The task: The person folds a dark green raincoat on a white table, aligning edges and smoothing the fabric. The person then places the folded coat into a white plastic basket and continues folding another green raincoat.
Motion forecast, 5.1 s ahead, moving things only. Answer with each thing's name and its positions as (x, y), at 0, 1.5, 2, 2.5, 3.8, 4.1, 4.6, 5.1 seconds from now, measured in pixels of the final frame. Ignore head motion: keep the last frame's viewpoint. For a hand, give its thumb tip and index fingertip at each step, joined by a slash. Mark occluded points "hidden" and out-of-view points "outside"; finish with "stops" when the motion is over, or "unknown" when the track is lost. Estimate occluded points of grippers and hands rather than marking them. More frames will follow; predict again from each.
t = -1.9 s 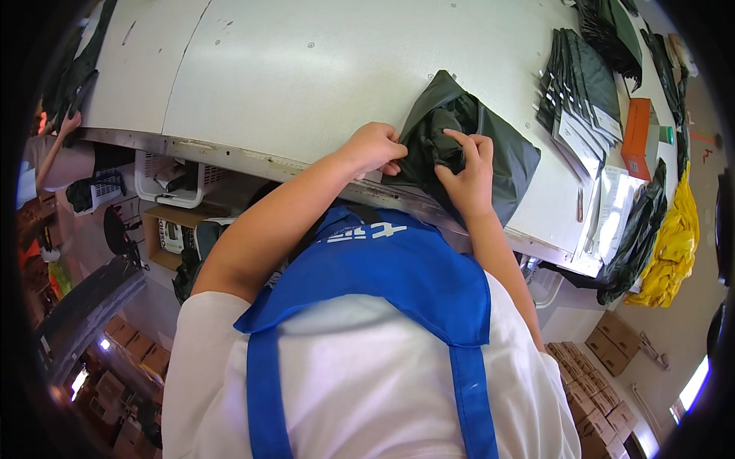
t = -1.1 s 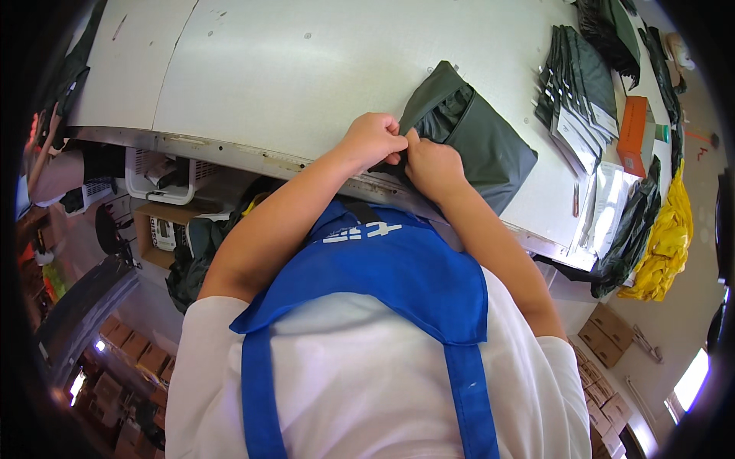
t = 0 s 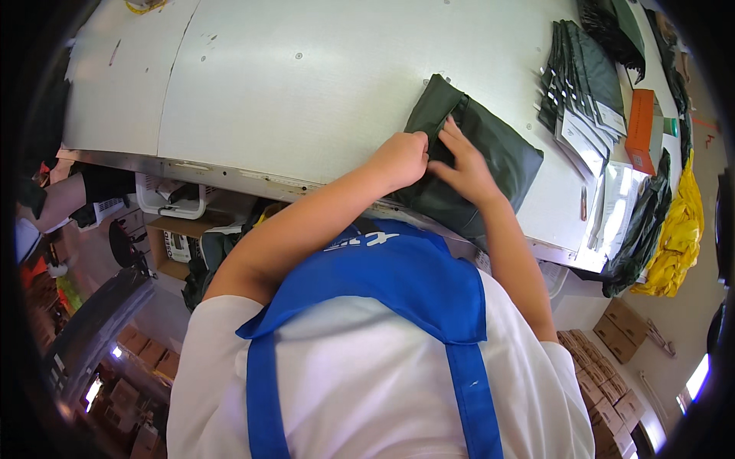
dark green raincoat pouch with POSEIDON label: (471, 158) (475, 162) (469, 152) (458, 161) (502, 306) (524, 254) (538, 263) (538, 263)
white plastic basket of packaged coats: (549, 279) (549, 279) (549, 279) (549, 279) (549, 279) (549, 279) (521, 244) (501, 246)
left hand: (423, 156)/(420, 154) (419, 195)/(415, 189) (414, 194)/(405, 191) (400, 210)/(392, 208) (512, 251)/(537, 243) (504, 248)/(535, 242) (497, 245)/(529, 239) (501, 235)/(534, 231)
right hand: (432, 166)/(432, 128) (441, 195)/(438, 190) (446, 150)/(442, 145) (456, 110)/(456, 103) (514, 340)/(514, 334) (536, 276)/(534, 274) (481, 293)/(490, 291) (453, 306)/(461, 307)

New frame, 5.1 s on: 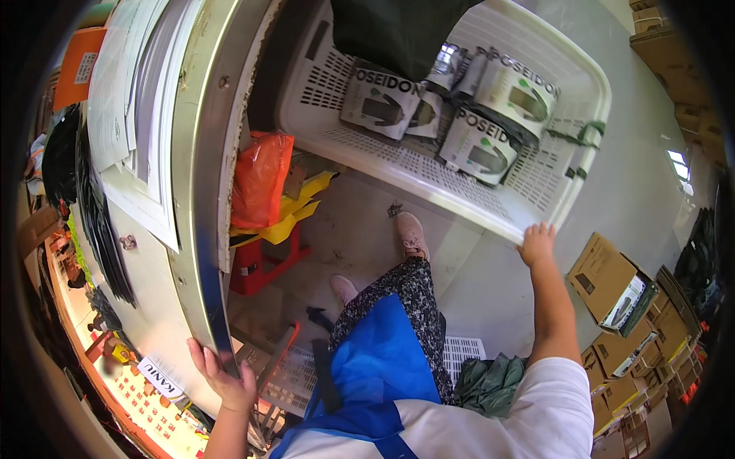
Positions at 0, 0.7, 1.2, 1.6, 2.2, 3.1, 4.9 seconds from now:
white plastic basket of packaged coats: (448, 120) (454, 164) stops
white basket heaped with green raincoats: hidden hidden (408, 393) (415, 363) stops
dark green hooded raincoat: hidden hidden (364, 424) (369, 413) outside (135, 422) (146, 417)
left hand: (238, 365)/(206, 348) (279, 389)/(240, 369) (374, 392)/(368, 393) (375, 403)/(388, 414) outside/(369, 452) (129, 444)/(125, 456) (136, 431)/(130, 424)
right hand: (519, 247)/(532, 230) (394, 323)/(394, 299) (421, 330)/(417, 307) (353, 357)/(360, 341) outside (86, 353)/(87, 346) (140, 381)/(136, 369)

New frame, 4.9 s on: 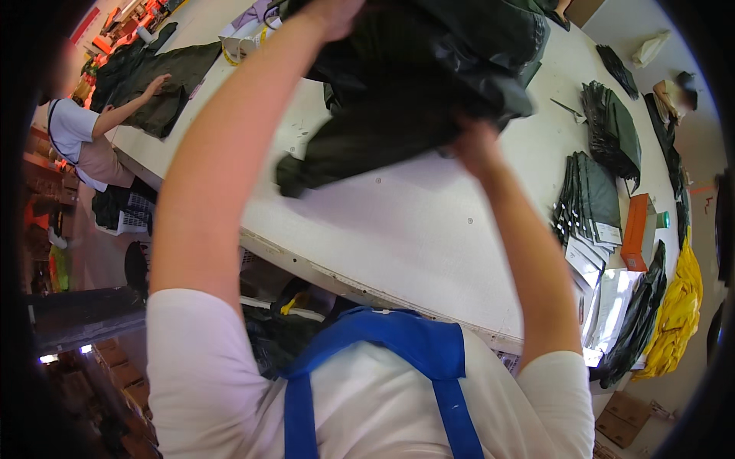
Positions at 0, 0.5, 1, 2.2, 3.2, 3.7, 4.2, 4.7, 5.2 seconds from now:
dark green hooded raincoat: (425, 80) (474, 155) (485, 178) (500, 184) (496, 211) (497, 215) (478, 201) (485, 218) (482, 236)
left hand: outside (336, 241)/(354, 220) (401, 176)/(398, 187) (462, 282)/(471, 286) (454, 271)/(457, 255) (446, 267)/(447, 247) (401, 314)/(407, 279) (370, 264)/(370, 261) (368, 239)/(362, 241)
right hand: (461, 112)/(462, 103) (607, 253)/(613, 238) (504, 271)/(530, 252) (501, 302)/(496, 292) (462, 290)/(477, 258) (444, 299)/(483, 289) (503, 319)/(510, 309) (521, 319)/(527, 308) (436, 352)/(438, 340)

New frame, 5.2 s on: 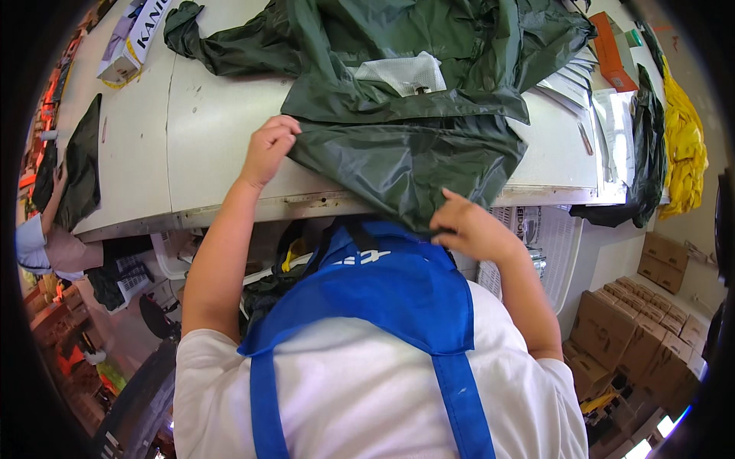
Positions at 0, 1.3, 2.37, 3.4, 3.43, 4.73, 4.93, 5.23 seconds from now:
dark green hooded raincoat: (408, 63) (399, 64) (402, 57) (401, 36) (404, 32) (396, 29) stops
left hand: (297, 141)/(293, 148) (405, 175)/(417, 150) (414, 182)/(430, 152) (402, 186)/(404, 178) (402, 182)/(403, 177) (404, 144)/(397, 133) (399, 141)/(392, 132) (394, 129)/(389, 117)
right hand: (435, 235)/(430, 219) (503, 139)/(523, 133) (474, 195)/(454, 170) (431, 185)/(426, 162) (432, 184)/(426, 165) (419, 151)/(420, 142) (418, 135)/(418, 124) (424, 132)/(421, 119)

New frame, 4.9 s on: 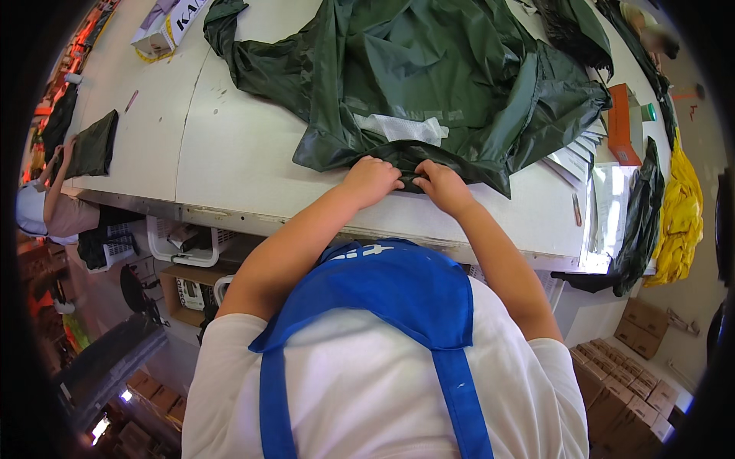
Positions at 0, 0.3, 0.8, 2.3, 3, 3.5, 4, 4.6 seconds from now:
dark green hooded raincoat: (416, 80) (414, 80) (414, 82) (421, 102) (417, 104) (425, 104) (426, 106) (439, 120)
left hand: (397, 188)/(393, 178) (395, 176)/(393, 163) (378, 166)/(382, 155) (429, 191)/(432, 184) (434, 196)/(430, 193) (429, 190)/(426, 188) (358, 151)/(355, 147) (326, 192)/(337, 167)
right hand: (416, 186)/(418, 176) (422, 184)/(422, 172) (425, 171)/(428, 157) (459, 192)/(454, 184) (455, 204)/(456, 197) (455, 208)/(461, 201) (469, 217)/(474, 214) (570, 206)/(583, 197)

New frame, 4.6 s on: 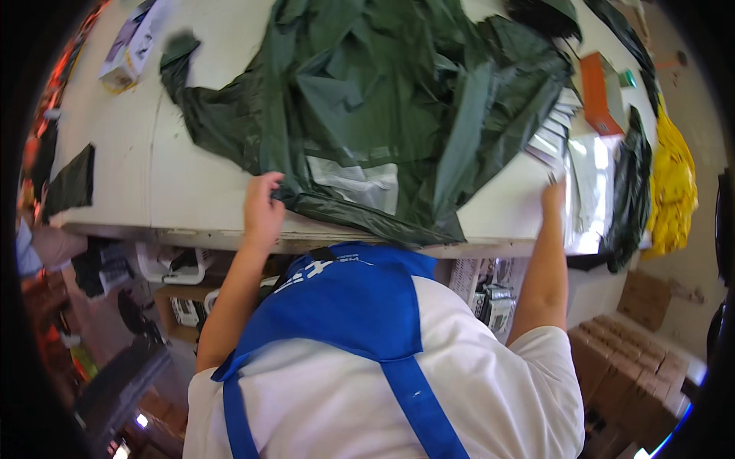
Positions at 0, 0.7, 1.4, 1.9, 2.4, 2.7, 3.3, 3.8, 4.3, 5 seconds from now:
dark green hooded raincoat: (373, 115) (375, 109) (262, 117) (241, 135) (245, 125) (245, 123) (236, 132) (223, 135) (251, 127) (252, 134)
small thread snips: (552, 179) (337, 189) (215, 178) (219, 201) (133, 185) (124, 239) (140, 201) (206, 186) (151, 177) (187, 176)
left hand: (273, 206)/(278, 181) (292, 172)/(289, 162) (195, 171)/(184, 130) (178, 189)/(188, 177) (194, 171)/(206, 171) (190, 162)/(203, 156) (188, 172)/(201, 157) (179, 174)/(191, 153) (190, 182)/(196, 168) (174, 203)/(174, 186)
right hand: (542, 180)/(555, 169) (358, 197)/(351, 180) (299, 94)/(265, 113) (291, 121)/(273, 124) (222, 161)/(222, 151) (217, 208)/(205, 187) (237, 184)/(228, 154) (277, 153)/(267, 148) (235, 182)/(233, 164) (260, 162)/(262, 156)

